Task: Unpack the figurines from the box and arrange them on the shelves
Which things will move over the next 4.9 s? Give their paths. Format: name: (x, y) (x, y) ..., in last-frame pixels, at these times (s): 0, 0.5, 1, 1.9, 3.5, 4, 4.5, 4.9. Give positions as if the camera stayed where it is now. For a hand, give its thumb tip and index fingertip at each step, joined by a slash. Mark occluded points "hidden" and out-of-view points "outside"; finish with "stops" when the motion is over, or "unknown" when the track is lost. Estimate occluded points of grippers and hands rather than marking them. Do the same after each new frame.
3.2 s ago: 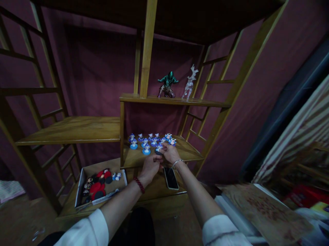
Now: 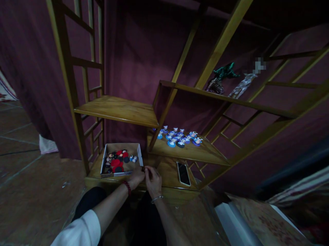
right hand: (147, 170)/(144, 168) (133, 170)/(130, 167) (129, 167)/(126, 166) (121, 169)/(120, 167) unknown

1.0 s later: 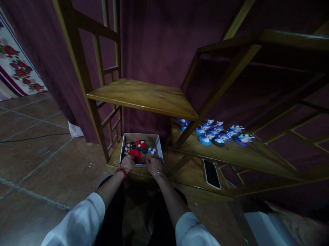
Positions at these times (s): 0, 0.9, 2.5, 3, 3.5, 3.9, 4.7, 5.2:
small white and blue figurine: (151, 150) (151, 150) hidden (151, 151) (150, 151) (149, 151) (147, 152) (146, 155)
left hand: (132, 161)/(135, 159) (133, 160)/(136, 158) (143, 159)/(146, 158) (144, 158)/(146, 157) (144, 157)/(146, 157) (145, 152)/(147, 151) (145, 151)/(147, 152) (145, 153)/(146, 152)
right hand: (148, 161)/(145, 160) (140, 162)/(138, 159) unknown

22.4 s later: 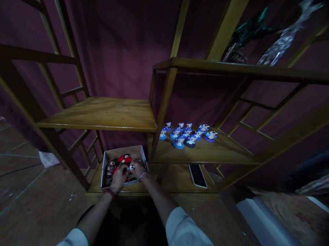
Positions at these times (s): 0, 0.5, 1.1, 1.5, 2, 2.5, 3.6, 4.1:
small white and blue figurine: (131, 169) (133, 176) (135, 186) (140, 193) (159, 199) (191, 193) (220, 162) (221, 158)
left hand: (128, 171)/(129, 169) (129, 177)/(130, 176) (130, 188)/(131, 189) (135, 196)/(135, 197) (153, 200)/(155, 200) (184, 195)/(187, 194) (208, 165)/(214, 163) (207, 160)/(212, 159)
right hand: (132, 170)/(130, 169) (132, 177)/(131, 174) (135, 188)/(133, 183) (139, 197)/(137, 189) (161, 203)/(157, 196) (194, 199)/(189, 192) (221, 167)/(217, 159) (223, 165)/(220, 156)

